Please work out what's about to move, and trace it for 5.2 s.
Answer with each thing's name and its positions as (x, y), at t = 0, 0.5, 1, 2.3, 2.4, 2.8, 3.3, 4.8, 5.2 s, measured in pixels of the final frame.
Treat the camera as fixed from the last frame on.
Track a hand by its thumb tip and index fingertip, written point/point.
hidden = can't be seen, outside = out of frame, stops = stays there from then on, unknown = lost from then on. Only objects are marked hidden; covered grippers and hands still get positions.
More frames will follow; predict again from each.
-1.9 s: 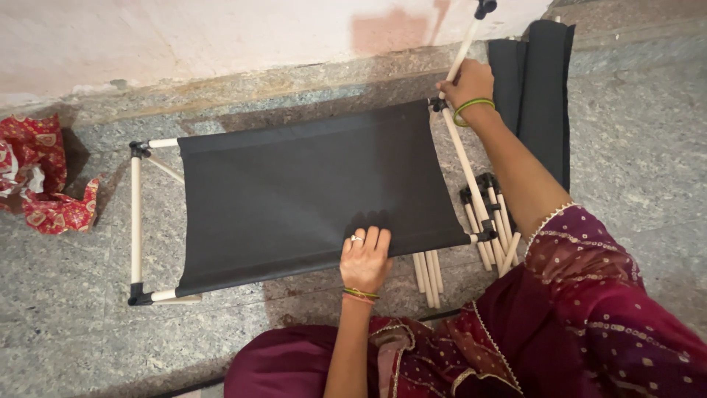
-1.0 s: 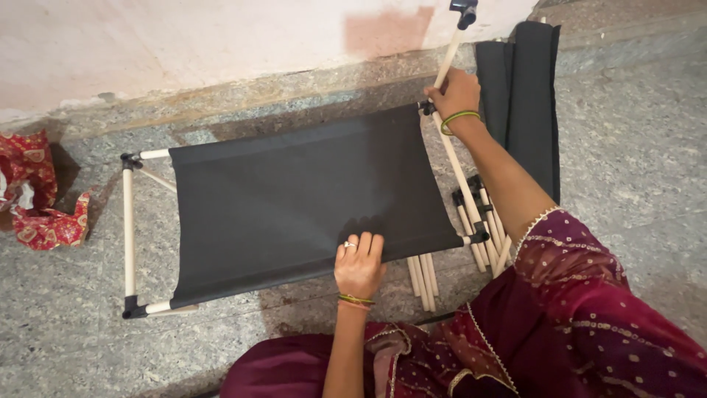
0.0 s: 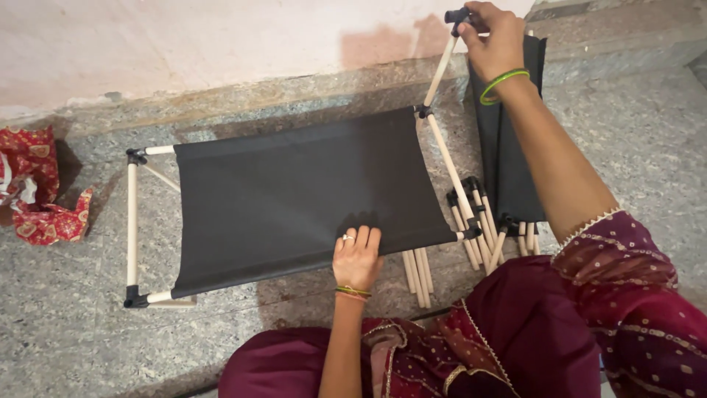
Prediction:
cream tube with black connector: (442, 66) (441, 68) (440, 67) (451, 78) stops
cream tube with black connector: hidden hidden hidden hidden hidden hidden (483, 207) (516, 201) (516, 200)
right hand: (462, 25)/(469, 6) (462, 27)/(466, 12) (451, 22)/(459, 19) (477, 226)/(476, 219) (475, 233)/(476, 223) (475, 236)/(485, 227) (476, 223)/(487, 219) (490, 201)/(504, 207) (491, 201)/(503, 207)

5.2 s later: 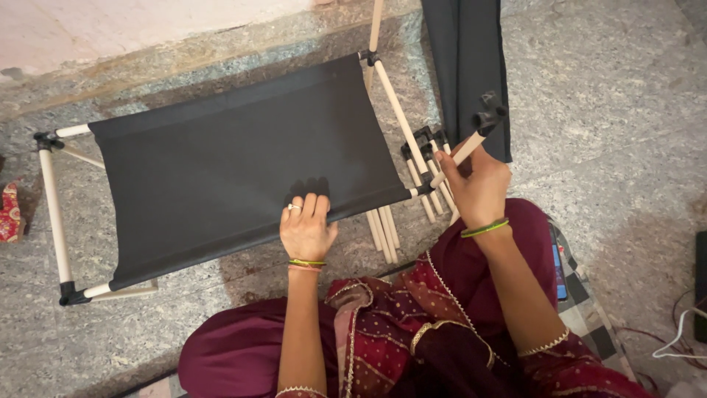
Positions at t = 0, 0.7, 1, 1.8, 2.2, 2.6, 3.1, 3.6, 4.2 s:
cream tube with black connector: (466, 149) (469, 149) (466, 148) (459, 170) (457, 166) (454, 166) (450, 174) (448, 179) (453, 177)
right hand: (440, 153)/(454, 157) (447, 151)/(457, 156) (445, 150)/(455, 155) (438, 159)/(443, 171) (439, 159)/(444, 175) (448, 162)/(454, 150) (418, 92)/(435, 97) (396, 149)/(393, 148) (457, 65)/(433, 80)

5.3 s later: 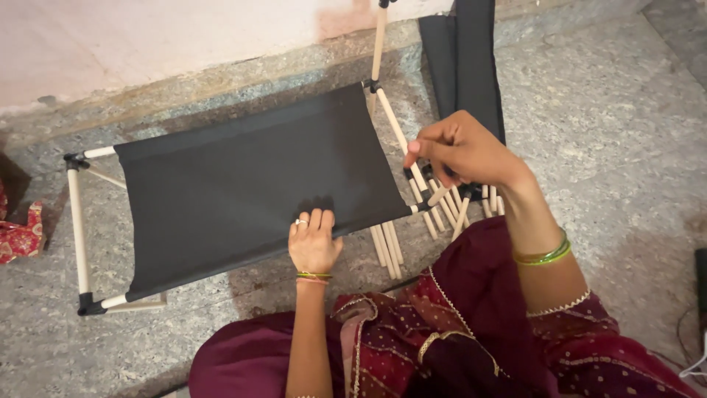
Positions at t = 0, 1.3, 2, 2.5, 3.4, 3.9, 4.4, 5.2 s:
cream tube with black connector: (442, 192) (448, 178) stops
left hand: (337, 236)/(329, 224) (377, 245)/(380, 234) (378, 258)/(375, 239) (376, 262)/(367, 232) (379, 262)/(369, 232) (378, 261)/(370, 236) (372, 259)/(370, 235) (379, 260)/(371, 234)
right hand: (412, 142)/(411, 165) (425, 215)/(427, 211) (422, 221)/(424, 217) (396, 259)/(410, 250) (390, 256)/(406, 253) (388, 259)/(398, 256) (382, 261)/(399, 244) (402, 268)/(399, 280)

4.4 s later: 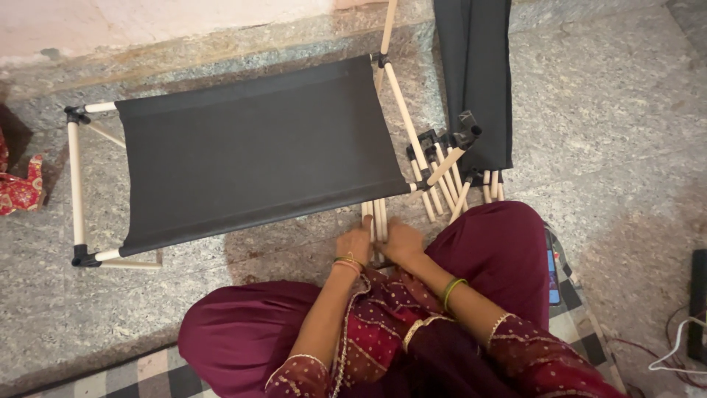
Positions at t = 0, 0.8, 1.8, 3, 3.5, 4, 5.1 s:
cream tube with black connector: (447, 164) (447, 164) (447, 164) (447, 164) (450, 146) stops
plain cream tube: (383, 217) (387, 228) (395, 198) (469, 3) (444, 12) stops
plain cream tube: (378, 221) (383, 234) (394, 213) (311, 149) stops
left hand: (366, 242)/(366, 218) (373, 243)/(368, 217) (404, 199)/(418, 198) (425, 123)/(401, 93) (479, 131)/(463, 92) (487, 126)/(471, 95) (487, 131)/(472, 103)
right hand: (376, 244)/(395, 228) (395, 252)/(391, 264) (434, 255)/(421, 265) (488, 62)/(490, 100) (469, 60)/(473, 96) (473, 55)/(469, 88) (461, 41)/(452, 70)

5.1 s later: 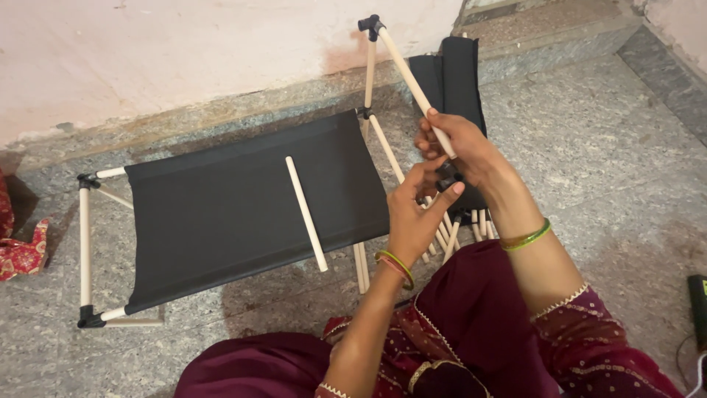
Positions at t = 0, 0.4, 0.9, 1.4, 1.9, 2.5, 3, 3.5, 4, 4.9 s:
cream tube with black connector: (369, 72) (369, 72) (369, 72) (369, 72) (371, 78) (373, 84) (372, 80) (376, 79) (377, 80) (378, 85)
cream tube with black connector: (435, 199) (436, 199) (436, 199) (435, 200) (448, 197) (447, 199) (450, 201) (456, 204) (463, 210) (464, 210)
plain cream tube: (415, 91) (412, 92) (414, 95) (414, 99) (419, 105) (420, 115) (420, 111) (419, 110) (435, 111) (426, 111)
left hand: (460, 184)/(445, 160) (463, 183)/(434, 154) (463, 184)/(432, 157) (465, 186)/(440, 146) (473, 176)/(443, 134) (465, 190)/(448, 143) (466, 185)/(459, 174) (472, 191)/(464, 179) (477, 196)/(469, 184) (477, 195)/(470, 187)
right hand: (431, 108)/(425, 131) (425, 113)/(422, 132) (425, 116)/(423, 136) (428, 96)/(430, 120) (377, 53)/(380, 7) (381, 56)/(370, 40) (367, 44)/(374, 36) (364, 32)/(386, 36) (365, 27)/(384, 40) (389, 15)/(387, 40)

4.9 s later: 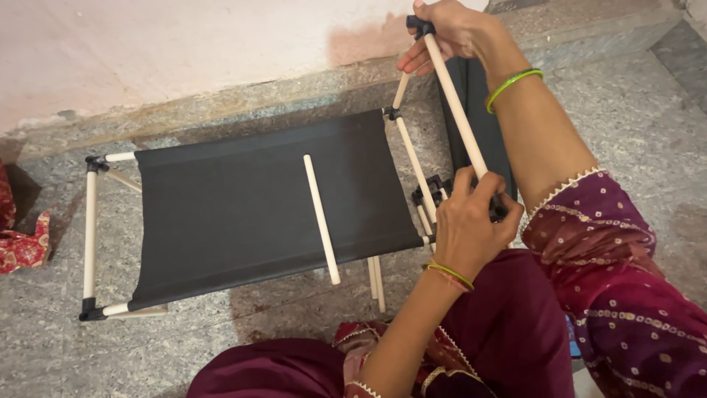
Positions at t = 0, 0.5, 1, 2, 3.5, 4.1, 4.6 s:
black fabric shelf with tube frame: (270, 207) (270, 207) (270, 207) (270, 207) (265, 215) (268, 232) (268, 225)
cream tube with black connector: (492, 211) (492, 212) (492, 213) (489, 214) (461, 215) (466, 214) (466, 211)
plain cream tube: (455, 106) (456, 106) (453, 106) (446, 115) (442, 100) (461, 96) (457, 95)
left hand: (507, 196)/(500, 188) (507, 198)/(499, 189) (504, 197)/(500, 186) (513, 208)/(501, 203) (274, 233)/(255, 226) (278, 231)/(256, 223) (353, 168)/(339, 150)
right hand: (419, 3)/(415, 30) (419, 3)/(414, 33) (413, 11)/(412, 40) (375, 28)/(394, 46) (446, 101)/(425, 98) (467, 99)/(447, 99) (415, 162)/(426, 138)

